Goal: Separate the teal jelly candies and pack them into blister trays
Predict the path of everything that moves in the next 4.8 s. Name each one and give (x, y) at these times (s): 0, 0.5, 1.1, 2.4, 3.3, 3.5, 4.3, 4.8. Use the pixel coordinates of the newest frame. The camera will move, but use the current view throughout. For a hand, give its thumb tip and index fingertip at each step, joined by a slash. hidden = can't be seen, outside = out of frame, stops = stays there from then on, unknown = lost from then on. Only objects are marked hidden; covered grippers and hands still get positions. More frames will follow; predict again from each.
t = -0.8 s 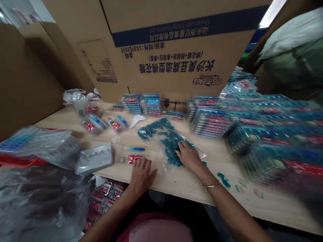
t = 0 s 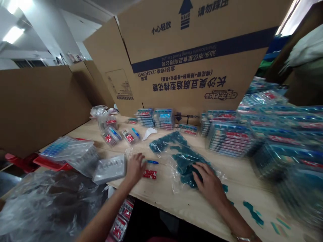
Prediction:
clear blister tray for candies: hidden (141, 145) (190, 199) (208, 204) (215, 207) (218, 213) (218, 213) (210, 208)
teal jelly candy: hidden hidden hidden (244, 216) (233, 223) stops
teal jelly candy: hidden hidden hidden (230, 192) (227, 194) (215, 201) (222, 229) (211, 216)
left hand: (145, 163)/(146, 158) (141, 150)/(142, 151) (197, 234)/(202, 234) (201, 225)/(203, 211) (207, 220)/(210, 206) (217, 205)/(214, 203) outside (201, 227)/(204, 213)
right hand: (194, 172)/(191, 165) (213, 206)/(205, 203) (222, 199)/(217, 187) (239, 221)/(228, 213) (227, 196)/(223, 191) (221, 209)/(220, 205) (231, 237)/(230, 238) (214, 221)/(211, 224)

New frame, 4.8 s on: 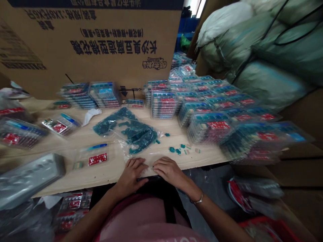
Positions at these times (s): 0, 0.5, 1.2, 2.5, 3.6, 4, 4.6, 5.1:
teal jelly candy: (167, 134) (168, 135) (151, 171) (150, 167) (150, 169) (148, 197) (150, 171) (153, 165)
left hand: (147, 179)/(149, 168) (147, 175)/(150, 166) (153, 175)/(147, 174) (145, 170)/(148, 169) (150, 171)/(146, 168) (150, 197)/(143, 194) (149, 175)/(152, 169) (151, 168)/(154, 166)
right hand: (153, 170)/(152, 173) (170, 136)/(165, 133) (153, 177)/(156, 175) (151, 170)/(151, 171) (152, 170)/(153, 168) (148, 206)/(156, 200) (154, 170)/(155, 170) (159, 160)/(154, 160)

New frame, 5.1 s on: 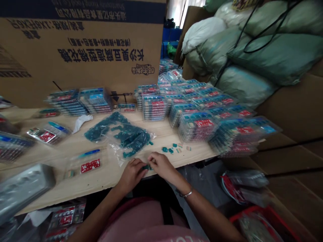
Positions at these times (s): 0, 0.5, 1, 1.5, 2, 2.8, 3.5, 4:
teal jelly candy: (165, 149) (159, 151) (149, 164) (145, 184) (135, 172) (141, 170) stops
teal jelly candy: (171, 151) (171, 151) (171, 151) (171, 151) (171, 151) (172, 144) (173, 140) (162, 140)
left hand: (146, 170)/(148, 167) (147, 170)/(150, 166) (150, 165)/(150, 161) (148, 183)/(142, 185) (131, 174)/(134, 174) (140, 172)/(143, 172) (141, 172)/(142, 169) (133, 143)/(134, 144)
right hand: (153, 161)/(148, 161) (161, 154)/(160, 151) (151, 165)/(150, 163) (147, 188)/(150, 184) (138, 174)/(139, 177) (166, 153)/(163, 154) (175, 143)/(171, 141) (161, 145)/(158, 143)

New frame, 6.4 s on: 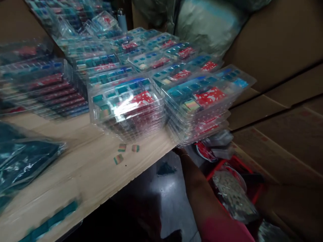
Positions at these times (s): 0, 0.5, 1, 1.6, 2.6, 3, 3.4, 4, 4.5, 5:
plastic bag of teal candies: (20, 161) (20, 161) (38, 158) (52, 155) (36, 152) (6, 155) outside outside stops
clear blister tray for candies: (45, 218) (45, 218) (45, 218) (45, 218) (45, 218) (45, 218) (45, 218) (45, 218) (45, 218) (36, 234)
teal jelly candy: hidden hidden hidden hidden hidden hidden (57, 173) (37, 185) outside outside

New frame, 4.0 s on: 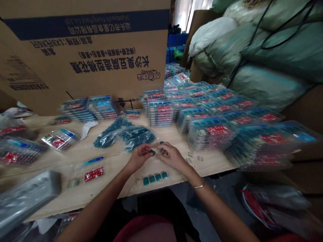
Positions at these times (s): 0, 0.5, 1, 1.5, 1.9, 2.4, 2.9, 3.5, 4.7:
blister tray with red packet and blue tube: (90, 171) (90, 171) (90, 171) (90, 171) (90, 171) (90, 171) (90, 171) (90, 171) (120, 178)
clear blister tray for candies: (152, 176) (152, 176) (145, 178) (147, 178) (146, 177) (149, 177) (149, 177) (151, 179) (156, 185)
teal jelly candy: (158, 177) (158, 177) hidden hidden hidden hidden (157, 180) (158, 180) (162, 188)
teal jelly candy: (152, 179) (152, 179) hidden hidden hidden hidden (150, 181) (151, 181) (156, 189)
teal jelly candy: (153, 153) (144, 172) (138, 184) (135, 187) (135, 184) (135, 186) (136, 184) (138, 186) hidden
left hand: (153, 154)/(153, 148) (144, 176)/(144, 166) (136, 190)/(138, 181) (135, 191)/(138, 184) (131, 190)/(135, 183) (130, 191)/(135, 181) (136, 186)/(140, 181) (144, 189)/(144, 183) (125, 206)/(125, 191)
right hand: (159, 155)/(156, 151) (143, 178)/(149, 174) (142, 185)/(139, 184) (139, 191)/(138, 191) (139, 186)/(138, 191) (136, 189)/(136, 192) (162, 175)/(158, 177) (160, 183)/(156, 180) (174, 192)/(159, 186)

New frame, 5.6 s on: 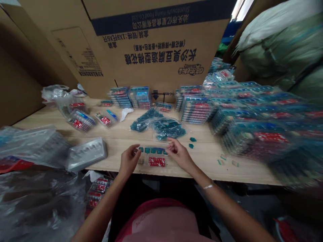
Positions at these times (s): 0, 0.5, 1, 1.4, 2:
blister tray with red packet and blue tube: (153, 161) (151, 160) (170, 175) (162, 106) (161, 108)
plastic bag of teal candies: (159, 124) (159, 124) (156, 123) (153, 132) (156, 140)
clear blister tray for candies: (153, 149) (150, 155) (169, 170) (163, 104) (161, 106)
left hand: (140, 152)/(140, 147) (141, 154)/(141, 147) (158, 131)/(155, 122) (156, 138)/(153, 130) (156, 147)/(151, 136)
right hand: (168, 152)/(166, 141) (150, 174)/(150, 155) (176, 181)/(168, 169) (170, 115)/(165, 106) (156, 113)/(158, 107)

